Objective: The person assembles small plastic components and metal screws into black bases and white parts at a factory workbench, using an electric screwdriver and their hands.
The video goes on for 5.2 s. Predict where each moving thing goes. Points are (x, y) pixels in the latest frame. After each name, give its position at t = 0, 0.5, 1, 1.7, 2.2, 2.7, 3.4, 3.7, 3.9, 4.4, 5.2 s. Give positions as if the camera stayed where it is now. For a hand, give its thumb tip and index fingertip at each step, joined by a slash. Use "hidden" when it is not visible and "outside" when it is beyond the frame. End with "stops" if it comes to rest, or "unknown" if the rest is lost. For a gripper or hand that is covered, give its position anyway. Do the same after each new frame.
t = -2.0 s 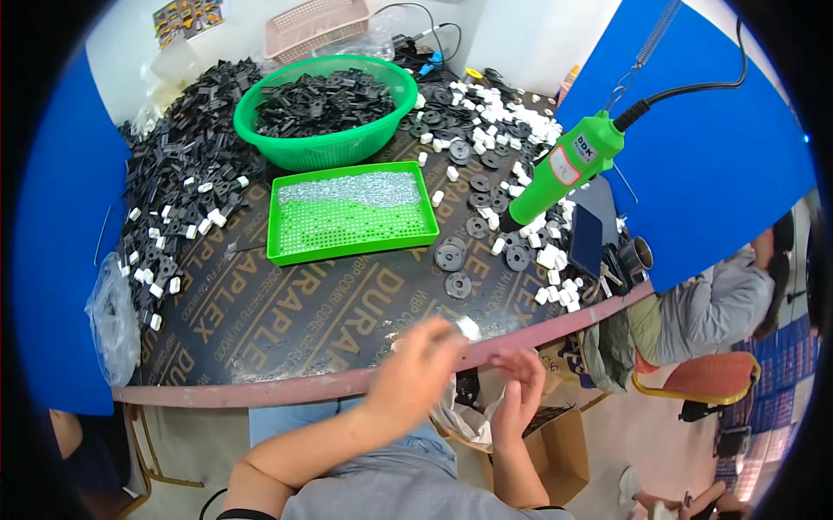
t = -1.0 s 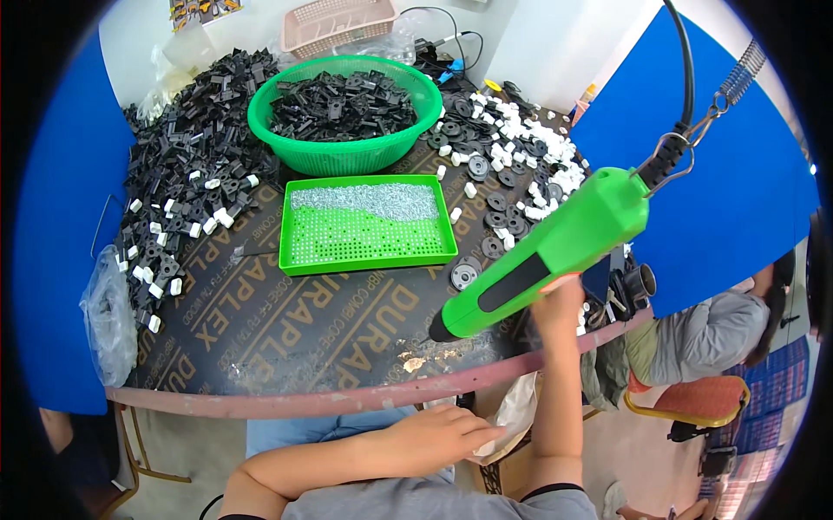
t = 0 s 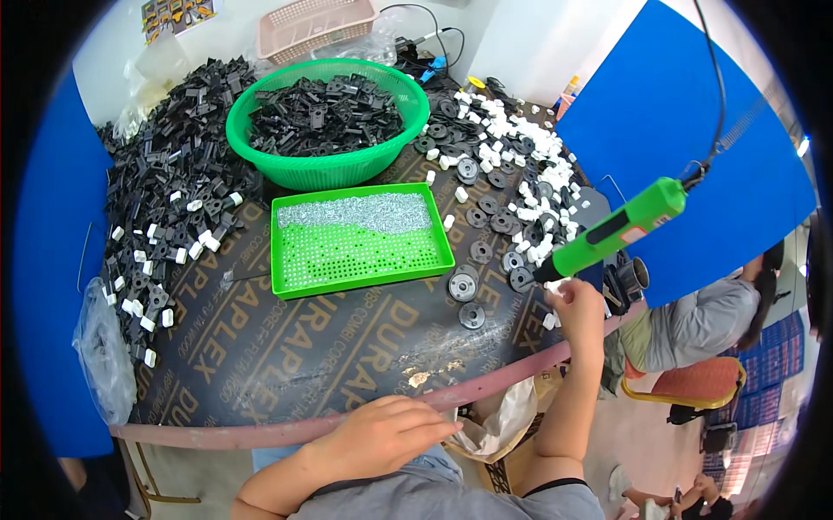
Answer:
black plastic disc: (522, 279) (522, 279) (504, 294) (473, 319) hidden hidden hidden hidden hidden (467, 342) (467, 342)
black plastic disc: (480, 252) (480, 252) (478, 251) (450, 296) hidden hidden hidden hidden hidden (444, 297) (444, 297)
left hand: (434, 442)/(457, 425) (435, 448)/(459, 435) (437, 443)/(460, 430) (430, 432)/(444, 419) (425, 423)/(438, 410) (174, 298)/(135, 267) (191, 276)/(169, 235) (222, 339)/(210, 285) (240, 386)/(223, 316) (329, 443)/(304, 381) (325, 432)/(299, 365)
right hand: (546, 294)/(557, 284) (522, 253)/(525, 240) (493, 234)/(495, 211) (481, 293)/(478, 274) (518, 282)/(523, 267) (508, 282)/(504, 267) (514, 321)/(511, 313) (424, 350)/(435, 309) (433, 346)/(444, 313) (322, 366)/(297, 345) (383, 391)/(372, 388)

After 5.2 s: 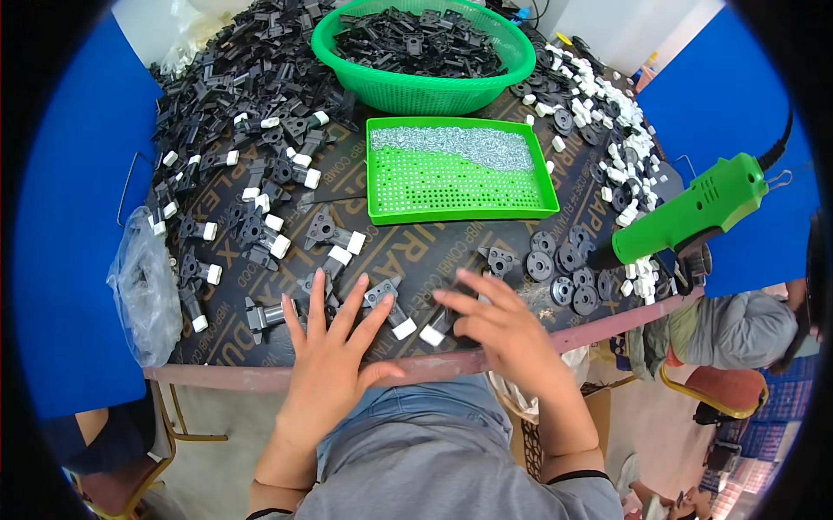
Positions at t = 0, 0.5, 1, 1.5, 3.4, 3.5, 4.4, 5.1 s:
black plastic base with white cap: hidden hidden hidden hidden hidden hidden (269, 281) (320, 274)
black plastic base with white cap: (332, 235) (332, 235) (332, 235) (319, 237) (362, 246) stops
black plastic base with white cap: (269, 316) (269, 316) (269, 316) (269, 316) hidden hidden (233, 329) (219, 329)
black plastic base with white cap: (388, 307) (389, 308) (342, 333) (342, 341) hidden hidden (288, 330) (274, 331)
black plastic base with white cap: (325, 273) (339, 275) (346, 293) (309, 337) stops
left hand: (404, 375)/(385, 299) (369, 345)/(339, 276) (332, 316)/(352, 270) (339, 349)/(335, 323) (261, 338)/(253, 299) (269, 345)/(261, 303) (235, 344)/(225, 339) (269, 347)/(247, 313)
right hand: (473, 334)/(464, 330) (484, 309)/(478, 272) (421, 305)/(420, 271) (346, 246)/(325, 211) (297, 294)/(268, 282) (290, 285)/(269, 272) (275, 247)/(265, 260) (445, 287)/(431, 240)

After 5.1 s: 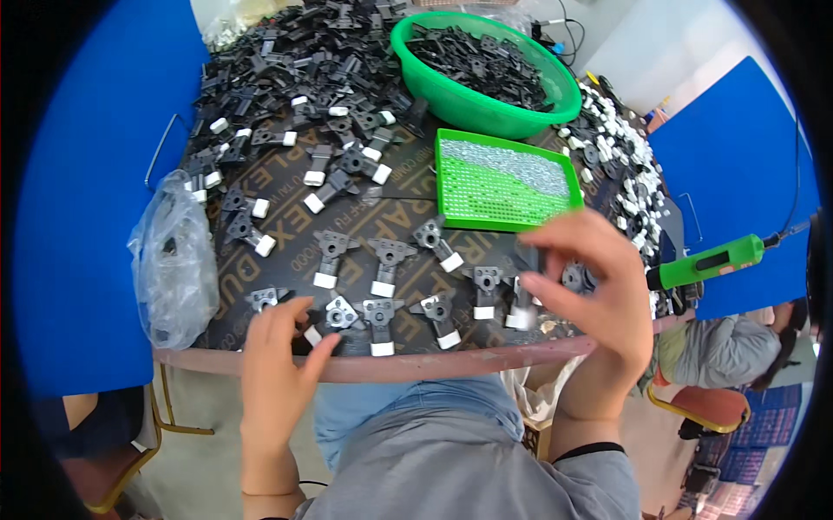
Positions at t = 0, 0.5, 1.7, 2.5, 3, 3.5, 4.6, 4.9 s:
black plastic base with white cap: (525, 302) (558, 309) (559, 317) hidden hidden hidden (568, 308) (568, 308)
handful of small metal rings: hidden hidden hidden hidden hidden (151, 251) (467, 355) (485, 362)
left hand: (322, 335)/(306, 298) (391, 332)/(381, 292) (434, 263)/(422, 219) (178, 276)/(178, 247) (186, 253)/(183, 242) (142, 242)/(147, 240) (455, 367)/(453, 357) (473, 366)/(472, 361)
right hand: (527, 284)/(524, 244) (550, 306)/(567, 281) (552, 317)/(556, 307) (562, 315)/(562, 304) (562, 314)/(561, 306) unknown

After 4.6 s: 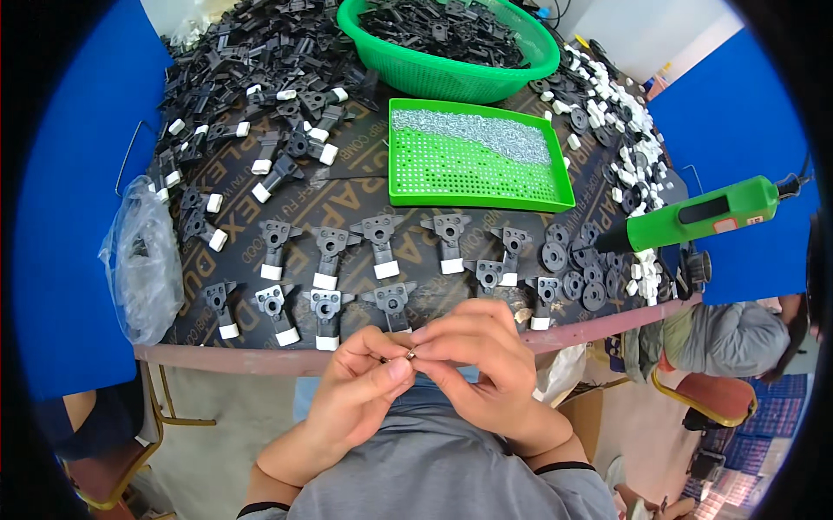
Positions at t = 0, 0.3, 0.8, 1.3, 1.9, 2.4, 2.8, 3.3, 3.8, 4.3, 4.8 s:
black plastic base with white cap: (488, 277) (488, 277) (488, 277) (488, 277) (488, 277) (476, 302) stops
handful of small metal rings: (409, 354) (436, 359) (473, 358) (487, 341) (459, 380) (461, 371) (463, 364) (466, 354) (471, 359) (466, 358) (458, 356)
left hand: (397, 366)/(393, 354) (421, 364)/(420, 358) (460, 350)/(468, 358) (474, 339)/(482, 343) (461, 349)/(476, 345) (460, 362)/(475, 352) (453, 362)/(464, 353) (447, 351)/(462, 334) (451, 361)/(467, 341) (450, 356)/(471, 343) (446, 357)/(456, 335)
right hand: (415, 361)/(425, 347) (442, 373)/(444, 364) (543, 304)/(548, 294) (492, 347)/(498, 338) (511, 249)/(526, 238) (478, 318)/(482, 284) (516, 269)/(518, 234) (461, 371)/(459, 338) (464, 375)/(465, 343) (489, 311)/(488, 283) (460, 374)/(457, 340)

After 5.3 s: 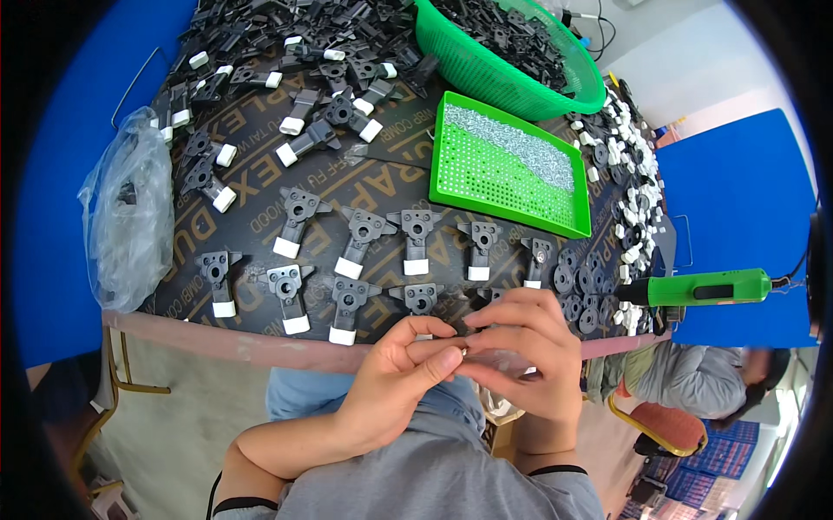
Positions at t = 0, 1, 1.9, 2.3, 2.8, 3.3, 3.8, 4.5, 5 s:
handful of small metal rings: (463, 350) (463, 348) (458, 358) (445, 352) (409, 350) (395, 374) (366, 370) (356, 378) (361, 380)
left hand: (449, 351)/(453, 331) (441, 351)/(450, 334) (443, 358)/(451, 340) (428, 352)/(437, 335) (393, 347)/(406, 344) (390, 350)/(405, 333) (352, 352)/(374, 313) (353, 379)/(366, 314) (353, 376)/(371, 320)
right hand: (460, 373)/(470, 344) (458, 366)/(466, 337) (498, 252)/(498, 230) (443, 363)/(446, 335) (425, 238)/(431, 216) (436, 331)/(444, 329) (424, 330)/(439, 322) (371, 369)/(367, 356) (375, 370)/(373, 357)

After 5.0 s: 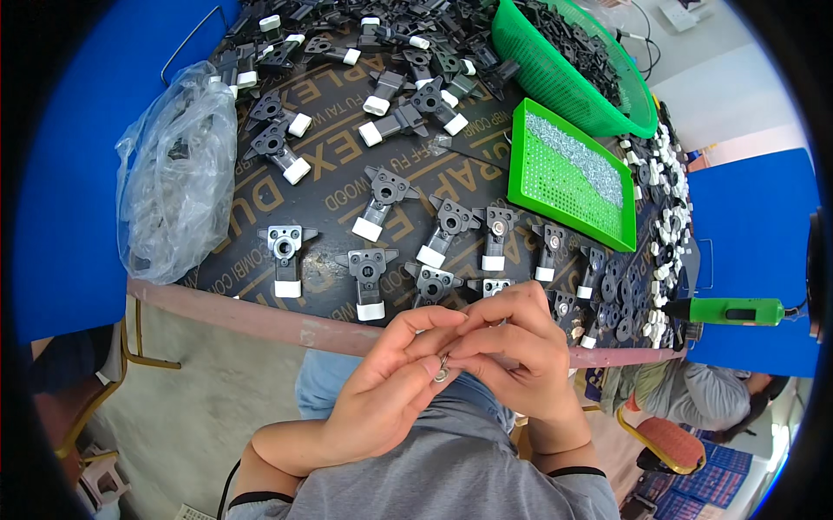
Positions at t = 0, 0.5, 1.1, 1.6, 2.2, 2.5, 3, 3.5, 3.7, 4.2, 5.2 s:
handful of small metal rings: (441, 369) (420, 361) (397, 351) (403, 368) (365, 335) (369, 327) (331, 323) hidden hidden hidden hidden
left hand: (434, 366)/(457, 310) (417, 351)/(436, 321) (380, 343)/(407, 310) (398, 323)/(428, 290) (334, 301)/(378, 277) (323, 294)/(376, 268) (317, 302)/(346, 257) (258, 278)/(336, 211) (169, 234)/(164, 175) (187, 191)/(184, 177) (168, 219)/(167, 210)
right hand: (452, 360)/(459, 347) (464, 326)/(472, 319) (455, 332)/(448, 315) (438, 325)/(443, 309) (461, 217)/(472, 209) (391, 342)/(383, 327) (400, 198)/(396, 189) (357, 310)/(344, 296) (387, 259)/(380, 249) (389, 297)/(371, 278) (259, 227)/(249, 193)

